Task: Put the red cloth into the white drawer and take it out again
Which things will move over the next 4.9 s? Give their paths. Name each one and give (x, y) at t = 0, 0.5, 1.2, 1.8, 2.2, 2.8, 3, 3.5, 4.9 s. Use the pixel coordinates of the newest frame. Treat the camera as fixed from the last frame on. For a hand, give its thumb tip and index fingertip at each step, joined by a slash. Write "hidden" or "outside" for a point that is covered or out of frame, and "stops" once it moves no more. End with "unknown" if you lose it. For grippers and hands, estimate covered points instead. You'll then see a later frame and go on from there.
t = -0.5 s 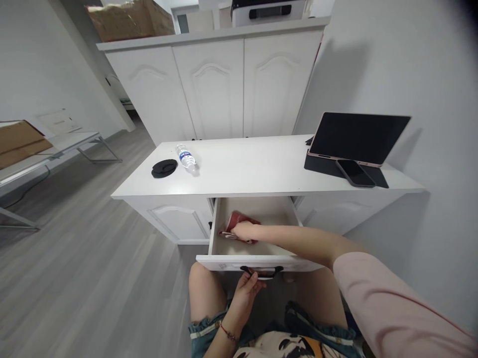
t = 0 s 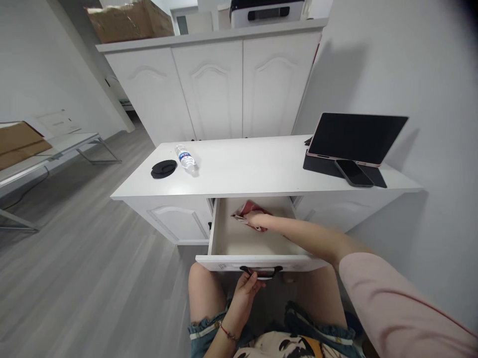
red cloth with white lettering: (251, 213) (255, 219) (349, 207) (292, 219) (256, 219) (229, 226) (240, 227) (277, 228) (251, 246)
white drawer with black handle: (261, 264) (261, 261) (257, 239) (257, 230) stops
left hand: (256, 273)/(256, 277) (256, 270)/(256, 272) (255, 246)/(253, 248) (254, 236)/(253, 239) (254, 238)/(252, 235) (253, 242)/(254, 238) (260, 249)/(251, 246) (258, 247)/(249, 243) (239, 294)/(237, 287)
right hand: (251, 227)/(248, 225) (255, 223)/(252, 220) (360, 209)/(352, 203) (279, 234)/(274, 228) (253, 238)/(243, 234) (225, 242)/(223, 244) (240, 244)/(235, 245) (273, 244)/(264, 241) (254, 241)/(255, 233)

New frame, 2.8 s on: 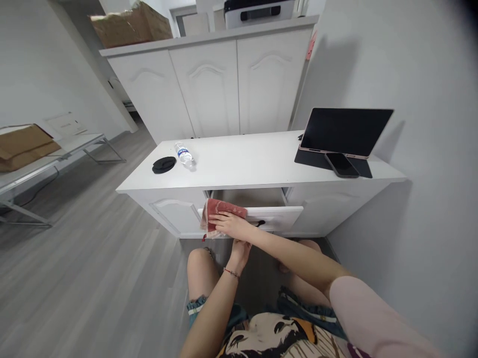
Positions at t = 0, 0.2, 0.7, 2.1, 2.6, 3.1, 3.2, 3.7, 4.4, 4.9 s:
red cloth with white lettering: (223, 215) (233, 216) (267, 216) (244, 234) (216, 230) (235, 218) (244, 217) (272, 220) (270, 254) (257, 272)
white drawer with black handle: (250, 219) (250, 219) (250, 220) (250, 220) (250, 220) (250, 220) (250, 220) (250, 220) (250, 217) (248, 202)
left hand: (246, 230)/(246, 227) (251, 236)/(244, 233) (249, 234)/(242, 230) (233, 277)/(231, 270) (235, 285)/(232, 280) (240, 281)/(238, 276) (241, 273)/(239, 269) (242, 232)/(241, 232) (249, 222)/(244, 224) (248, 208)/(242, 213)
right hand: (219, 229)/(217, 231) (233, 231)/(228, 232) (263, 231)/(255, 229) (247, 229)/(249, 223) (227, 227)/(226, 224) (249, 224)/(246, 211) (257, 223)/(254, 212) (284, 226)/(280, 215) (276, 251)/(275, 248) (263, 267)/(260, 265)

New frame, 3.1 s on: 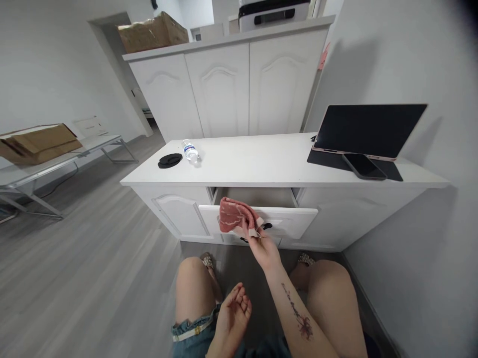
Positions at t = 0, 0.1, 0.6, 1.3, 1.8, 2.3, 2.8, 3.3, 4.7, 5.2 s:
red cloth with white lettering: (238, 217) (248, 217) (280, 223) (276, 264) (260, 284) (261, 280) (261, 275) (256, 269) (256, 273) (257, 267)
white drawer with black handle: (256, 221) (256, 221) (256, 221) (255, 218) (254, 203) stops
left hand: (240, 291)/(238, 285) (241, 282)/(239, 277) (245, 234)/(243, 234) (253, 223)/(247, 226) (253, 208)/(246, 213) (253, 202)/(246, 208) unknown
right hand: (253, 225)/(251, 211) (263, 224)/(259, 212) (294, 230)/(289, 218) (284, 260)/(283, 257) (267, 279)/(264, 276) unknown

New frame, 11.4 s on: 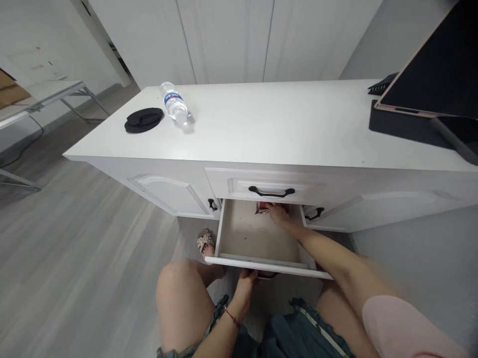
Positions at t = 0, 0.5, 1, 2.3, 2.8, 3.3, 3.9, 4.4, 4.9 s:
red cloth with white lettering: (271, 208) (256, 211) (249, 225) (325, 234) (278, 229) (231, 233) (255, 239) (285, 241) (302, 246)
white drawer with black handle: (264, 270) (264, 268) (262, 267) (263, 236) (265, 237) (265, 241) (264, 237) stops
left hand: (258, 268)/(258, 268) (259, 266)/(258, 265) (259, 267)/(256, 266) (260, 237)/(258, 240) (256, 252)/(254, 243) (246, 242)/(251, 231) (257, 257)/(254, 246) stops
right hand: (272, 211)/(264, 206) (256, 218)/(247, 217) (253, 236)/(245, 239) (315, 244)/(310, 233) (268, 248)/(258, 237) (226, 253)/(215, 245) (252, 253)/(245, 246) (283, 256)/(274, 247) (292, 255)/(288, 242)

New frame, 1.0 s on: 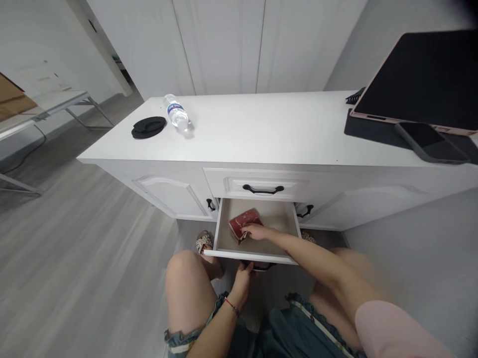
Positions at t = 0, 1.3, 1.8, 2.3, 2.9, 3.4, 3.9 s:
red cloth with white lettering: (245, 224) (312, 226) (270, 224) (228, 229) (250, 235) (278, 236) (294, 241)
white drawer with black handle: (257, 261) (258, 232) (259, 233) (259, 236) (259, 232) stops
left hand: (255, 260)/(252, 261) (255, 233)/(253, 237) (252, 247)/(249, 239) (242, 237)/(247, 227) (252, 252)/(250, 241) stops
right hand: (249, 234)/(242, 237) (303, 236)/(299, 227) (261, 242)/(253, 232) (223, 248)/(213, 241) (247, 247)/(241, 242) (276, 249)/(268, 242) (285, 249)/(281, 238)

